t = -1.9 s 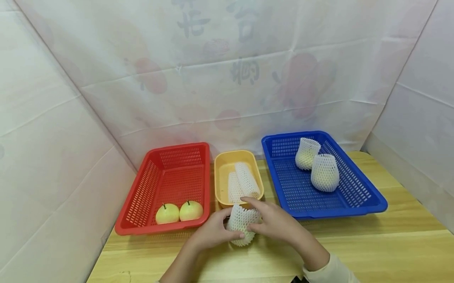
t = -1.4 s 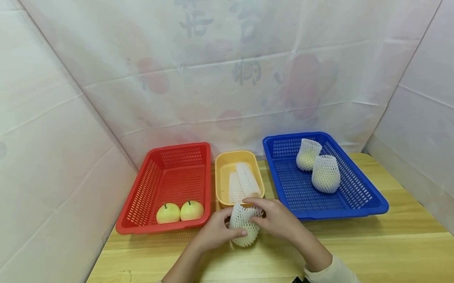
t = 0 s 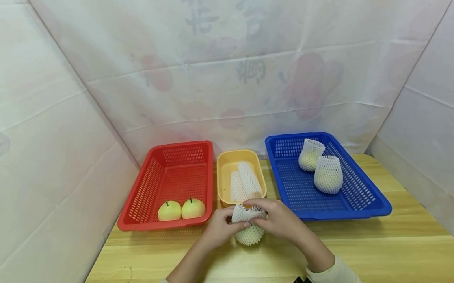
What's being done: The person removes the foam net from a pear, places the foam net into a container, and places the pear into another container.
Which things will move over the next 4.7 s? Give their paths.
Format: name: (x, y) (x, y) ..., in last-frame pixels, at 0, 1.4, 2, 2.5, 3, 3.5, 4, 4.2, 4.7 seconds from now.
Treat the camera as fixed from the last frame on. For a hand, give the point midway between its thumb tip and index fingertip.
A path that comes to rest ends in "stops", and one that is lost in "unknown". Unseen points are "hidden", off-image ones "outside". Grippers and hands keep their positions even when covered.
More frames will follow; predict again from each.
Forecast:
white foam net: (248, 221) (249, 220) (249, 216) (249, 211) (248, 208) (248, 205) (247, 206) (246, 206) (250, 204)
left hand: (254, 222) (250, 220) (251, 222) (250, 218) (249, 215) (247, 212) (242, 209) (241, 208) (249, 213)
right hand: (250, 216) (258, 218) (257, 216) (257, 213) (258, 215) (258, 207) (259, 211) (259, 208) (264, 202)

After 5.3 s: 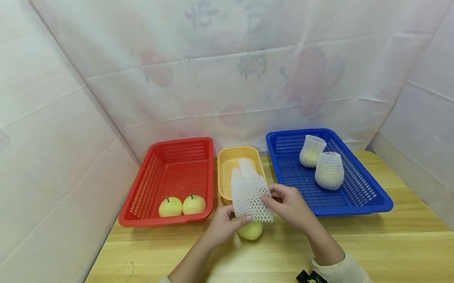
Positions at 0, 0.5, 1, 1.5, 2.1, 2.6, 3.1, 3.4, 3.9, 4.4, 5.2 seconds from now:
white foam net: (253, 200) (243, 192) (232, 185) (227, 176) (225, 174) (220, 181) (219, 180) (222, 179) (223, 176) (222, 175) (229, 176)
right hand: (265, 199) (266, 190) (258, 178) (250, 166) (244, 165) (236, 172) (229, 181) (236, 182) (232, 189) (233, 187) (241, 199)

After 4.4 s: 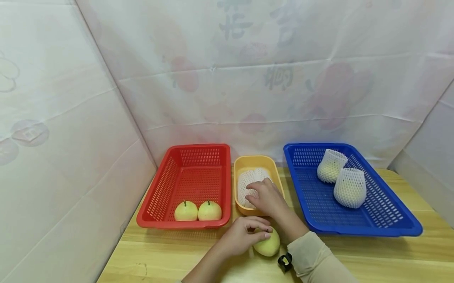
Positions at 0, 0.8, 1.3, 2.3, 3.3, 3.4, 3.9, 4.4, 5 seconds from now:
white foam net: (248, 182) (261, 183) stops
yellow pear: (267, 242) (268, 241) (270, 243) (268, 238) (264, 226) (264, 225) (262, 220) (251, 204) (218, 191)
left hand: (276, 236) (277, 235) (276, 235) (275, 234) (272, 224) (271, 224) (264, 212) (255, 201) (223, 186)
right hand: (249, 195) (260, 208) (268, 237) (269, 229) (263, 217) (264, 218) (263, 219) (250, 205) (214, 192)

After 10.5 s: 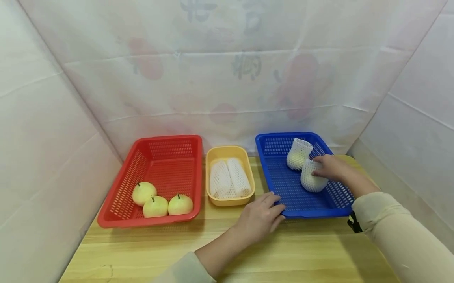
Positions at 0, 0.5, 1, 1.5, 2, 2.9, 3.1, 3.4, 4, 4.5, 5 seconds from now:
white foam net: (313, 175) (316, 176) (316, 176) (313, 175) (315, 174) (306, 176) (298, 178) (292, 179) (277, 202) (264, 213) (255, 223)
yellow pear: (313, 180) (316, 181) (316, 180) (312, 180) (314, 179) (305, 180) (297, 182) (291, 184) (276, 205) (264, 216) (253, 227)
left hand: (289, 214) (290, 214) (290, 214) (290, 214) (290, 214) (290, 215) (290, 212) (286, 198) (282, 201) (269, 215) (257, 228)
right hand: (317, 168) (325, 173) (323, 171) (322, 172) (326, 173) (319, 174) (312, 175) (304, 177) (288, 200) (270, 206) (257, 220)

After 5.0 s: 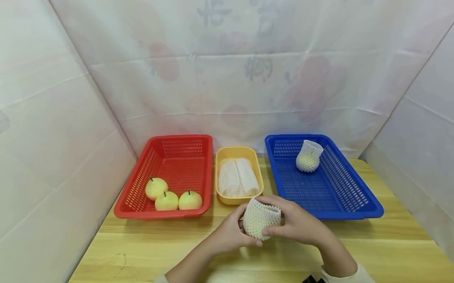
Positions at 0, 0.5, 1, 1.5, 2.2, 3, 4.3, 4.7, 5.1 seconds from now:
white foam net: (260, 219) (250, 225) (246, 227) stops
yellow pear: (259, 225) (249, 231) (245, 234) stops
left hand: (263, 226) (255, 234) (248, 238) (251, 232) (251, 229) (252, 225) (252, 224) (252, 227) (252, 228)
right hand: (264, 218) (251, 228) (247, 226) (252, 226) (254, 227) stops

